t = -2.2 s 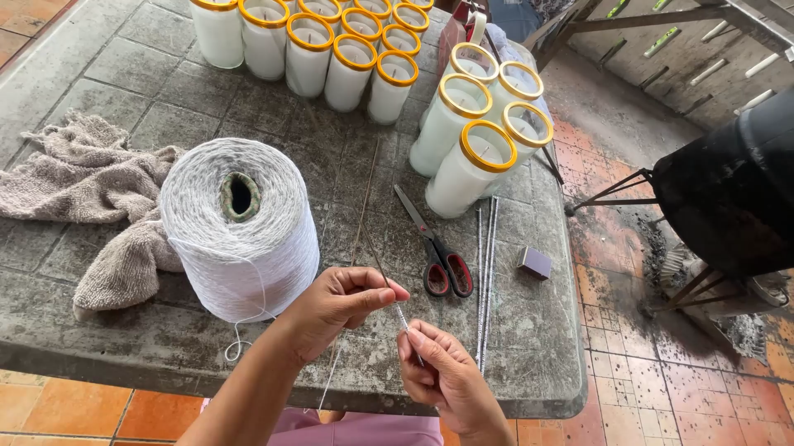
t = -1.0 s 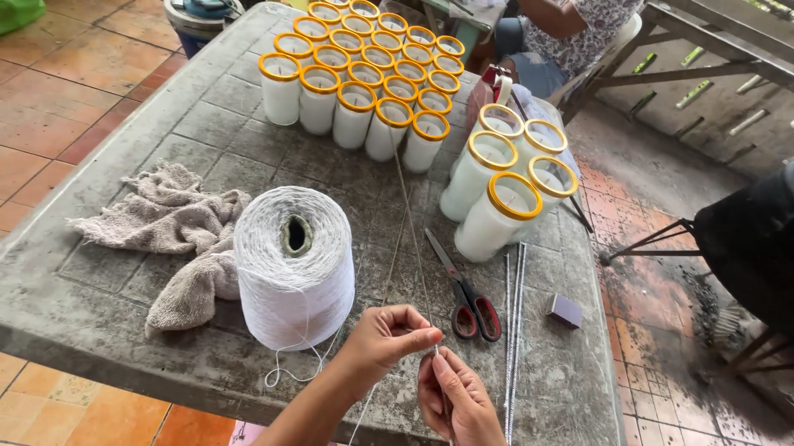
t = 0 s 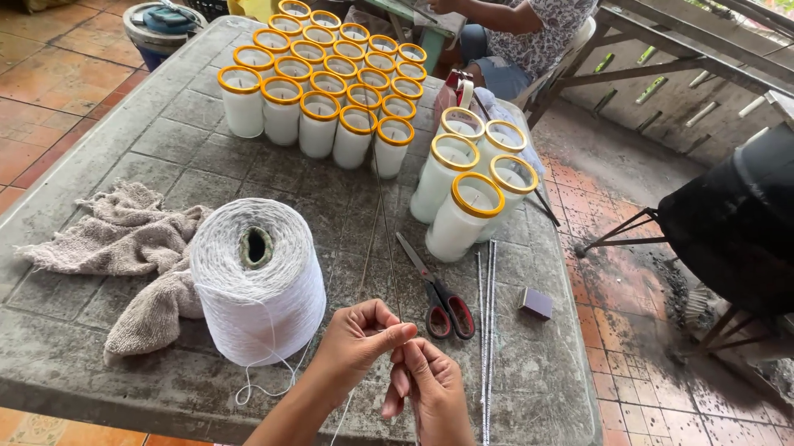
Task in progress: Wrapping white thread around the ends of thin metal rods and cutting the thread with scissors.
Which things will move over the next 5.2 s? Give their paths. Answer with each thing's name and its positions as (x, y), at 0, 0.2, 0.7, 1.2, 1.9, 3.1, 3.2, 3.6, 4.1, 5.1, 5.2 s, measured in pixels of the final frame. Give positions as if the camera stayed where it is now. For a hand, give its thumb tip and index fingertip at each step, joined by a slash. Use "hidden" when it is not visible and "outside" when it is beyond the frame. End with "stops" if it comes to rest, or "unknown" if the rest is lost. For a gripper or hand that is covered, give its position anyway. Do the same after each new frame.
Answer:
thin metal rod: (395, 291) (401, 291) (416, 267) (368, 297) (383, 263) (377, 304) (300, 291) (358, 271) (385, 277) (379, 289) (382, 286)
white thread strand: (346, 409) (346, 409) (362, 408) (342, 427) (346, 418) (325, 443) outside (336, 442) stops
left hand: (415, 329)/(394, 336) (417, 329)/(391, 337) (428, 324)/(413, 331) (410, 346)/(398, 354) (406, 346)/(403, 348) (378, 334)/(381, 330) (339, 338)/(335, 334) (394, 343)/(387, 351) (393, 340)/(396, 339) (396, 350)/(398, 346) (395, 348)/(400, 349)
right hand: (408, 345)/(393, 363) (394, 352)/(392, 357) (429, 342)/(415, 377) (401, 359)/(405, 366) (409, 357)/(397, 376) (405, 365)/(390, 366) (401, 369)/(394, 345) (390, 362)/(397, 364) (404, 355)/(389, 378) (397, 356)/(398, 369) (406, 356)/(395, 377)

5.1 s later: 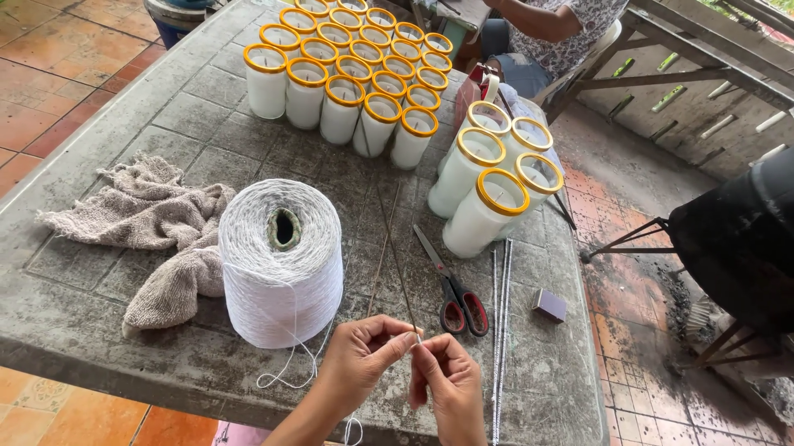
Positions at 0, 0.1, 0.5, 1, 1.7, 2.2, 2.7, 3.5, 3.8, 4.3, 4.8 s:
thin metal rod: (401, 279) (404, 275) (405, 269) (407, 270) (416, 280) (405, 285) (428, 275) (427, 282) (429, 284) (417, 267) (415, 259)
white thread strand: (351, 427) (353, 426) (353, 426) (353, 424) (360, 411) (350, 408) (355, 411) (359, 405) (360, 403) stops
left hand: (416, 340)/(418, 337) (416, 339)/(420, 340) (415, 339)/(415, 345) (420, 341)/(416, 343) (421, 336)/(420, 337) (415, 332)/(419, 331) (432, 326)/(437, 326) (429, 326)/(436, 328) (428, 322)/(433, 325) (430, 320)/(442, 315) (429, 325)/(438, 326)
right hand: (416, 347)/(416, 360) (425, 347)/(412, 367) (409, 356)/(420, 358) (424, 351)/(408, 372) (427, 345)/(403, 368) (421, 349)/(406, 362) (441, 339)/(423, 351) (439, 340)/(424, 359) (430, 338)/(418, 350) (441, 345)/(430, 368) (444, 349)/(426, 370)

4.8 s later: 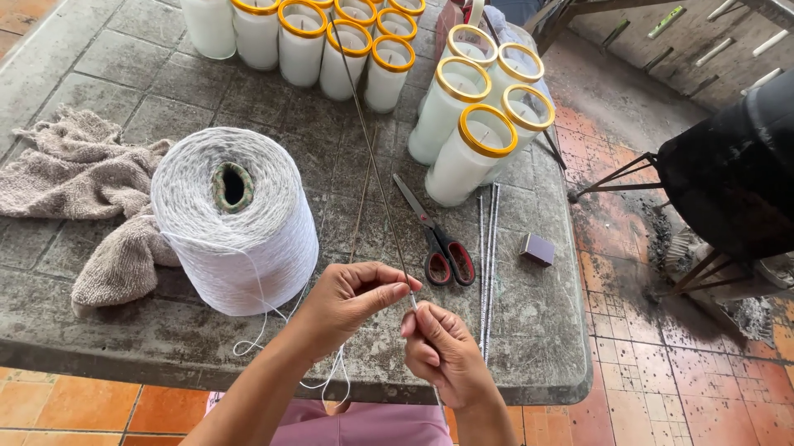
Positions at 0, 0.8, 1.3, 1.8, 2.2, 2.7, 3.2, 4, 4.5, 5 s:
thin metal rod: (388, 217) (388, 230) (388, 242) (392, 244) (393, 248) (705, 253) (505, 297) (423, 350) (669, 323) (575, 297)
white thread strand: (337, 369) (344, 370) (342, 373) (341, 368) (341, 366) (426, 326) (369, 357) (323, 378) (425, 212) (387, 362)
left hand: (406, 288)/(417, 288) (412, 295)/(398, 303) (409, 293)/(405, 302) (405, 296)/(414, 296) (403, 300)/(411, 295) (263, 355)/(262, 386) (297, 411)/(307, 410) (270, 444)/(294, 402) (166, 10)/outside outside
right hand: (424, 311)/(406, 333) (412, 309)/(408, 335) (408, 306)/(405, 327) (418, 313)/(406, 337) (417, 302)/(405, 320) (684, 275)/(665, 295) (481, 289)/(485, 318) (396, 345)/(388, 387) (716, 296)/(702, 320) (584, 280)/(563, 313)

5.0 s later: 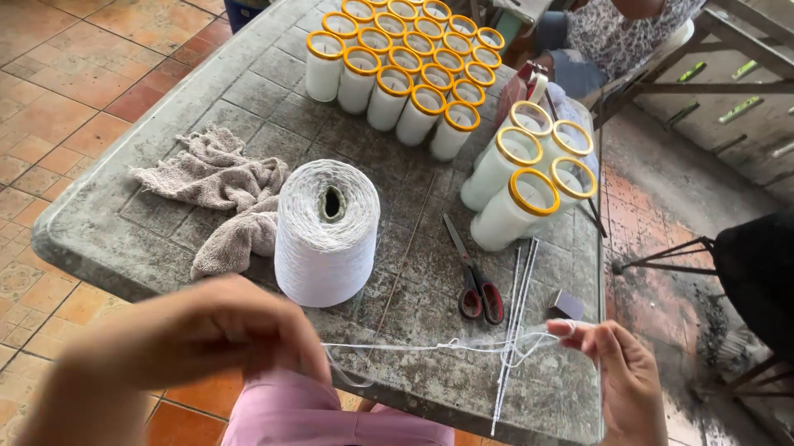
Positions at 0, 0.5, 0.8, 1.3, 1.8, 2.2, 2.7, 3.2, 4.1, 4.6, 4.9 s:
thin metal rod: (595, 341) (625, 310) (629, 319) (516, 293) (406, 259) (445, 283) (453, 269) (449, 277) (445, 264) (439, 268) (436, 273)
white thread strand: (434, 347) (449, 333) (389, 341) (458, 325) (287, 321) (289, 322) (306, 323) (285, 323) (293, 320) stops
left hand: (283, 354)/(319, 384) (394, 361)/(390, 368) (212, 336)/(211, 269) (435, 346)/(436, 368) (445, 338)/(456, 311) (449, 329)/(460, 323) (455, 321)/(467, 324) (447, 320)/(459, 321) (453, 318)/(467, 314) (451, 314)/(461, 310) (452, 311)/(427, 315)
right hand: (605, 327)/(583, 354) (605, 283)/(580, 301) (654, 285)/(626, 306) (507, 316)/(492, 333) (437, 326)/(437, 343) (453, 325)/(439, 330) (461, 332)/(447, 328) (454, 331)/(439, 346) (462, 336)/(452, 356) (457, 336)/(451, 360) (453, 333)/(446, 357)

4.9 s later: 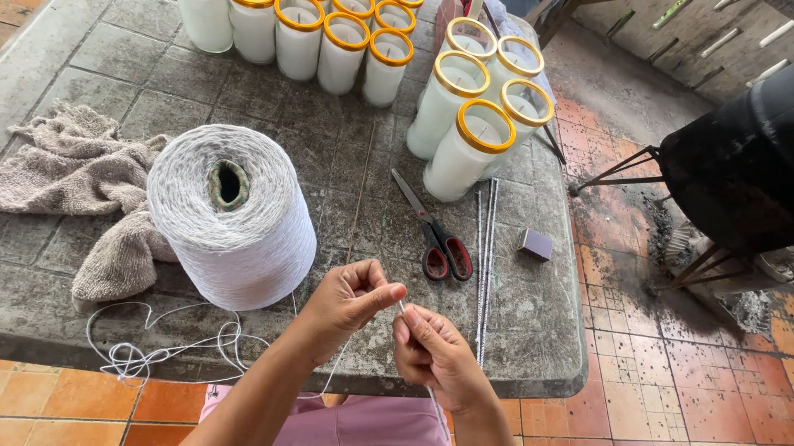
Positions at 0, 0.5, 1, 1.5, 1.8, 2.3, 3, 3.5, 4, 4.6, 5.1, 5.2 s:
thin metal rod: (378, 248) (378, 248) (379, 260) (380, 261) (385, 262) (384, 264) (381, 266) (381, 243) (381, 241) (397, 248) (373, 251) (383, 256)
left hand: (403, 289)/(375, 299) (400, 279)/(377, 293) (383, 280)/(389, 285) (390, 291)/(393, 282) (395, 284)/(392, 297) (398, 285)/(386, 295) (400, 289)/(382, 294) (408, 289)/(400, 299) (396, 295)/(404, 290) (401, 301)/(406, 301) (400, 297)/(398, 300) (400, 297)/(404, 291)
right hand: (410, 313)/(405, 342) (408, 313)/(407, 341) (412, 323)/(412, 349) (417, 326)/(418, 354) (416, 330)/(418, 358) (420, 330)/(423, 359) (421, 331)/(425, 360) (403, 316)/(412, 312) (408, 303)/(394, 327) (415, 309)/(403, 337) (402, 311)/(406, 310) (406, 304)/(403, 314)

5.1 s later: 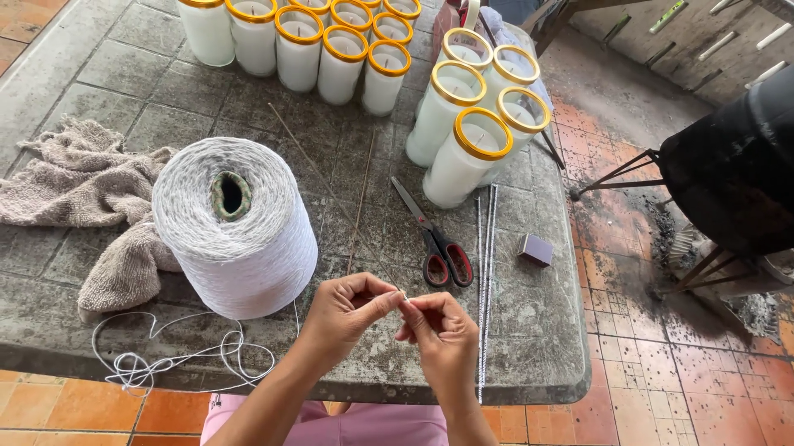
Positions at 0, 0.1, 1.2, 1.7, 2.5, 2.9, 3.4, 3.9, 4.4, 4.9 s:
thin metal rod: (372, 254) (383, 258) (384, 249) (385, 244) (388, 252) (386, 257) (381, 264) (376, 269) stops
left hand: (400, 299)/(398, 301) (399, 298)/(404, 293) (393, 289)/(399, 283) (392, 288)/(398, 282) (394, 288)/(406, 282) (393, 285)/(402, 258) (399, 290)/(382, 290) (402, 296)/(375, 302) (404, 300)/(409, 305) (402, 300)/(401, 307)
right hand: (402, 312)/(406, 312) (406, 305)/(402, 315) (407, 299)/(396, 308) (403, 300)/(401, 309) (403, 303)/(387, 316) (413, 303)/(401, 330) (408, 307)/(400, 333) (404, 312)/(401, 341) (415, 318)/(413, 346) (416, 320)/(416, 348)

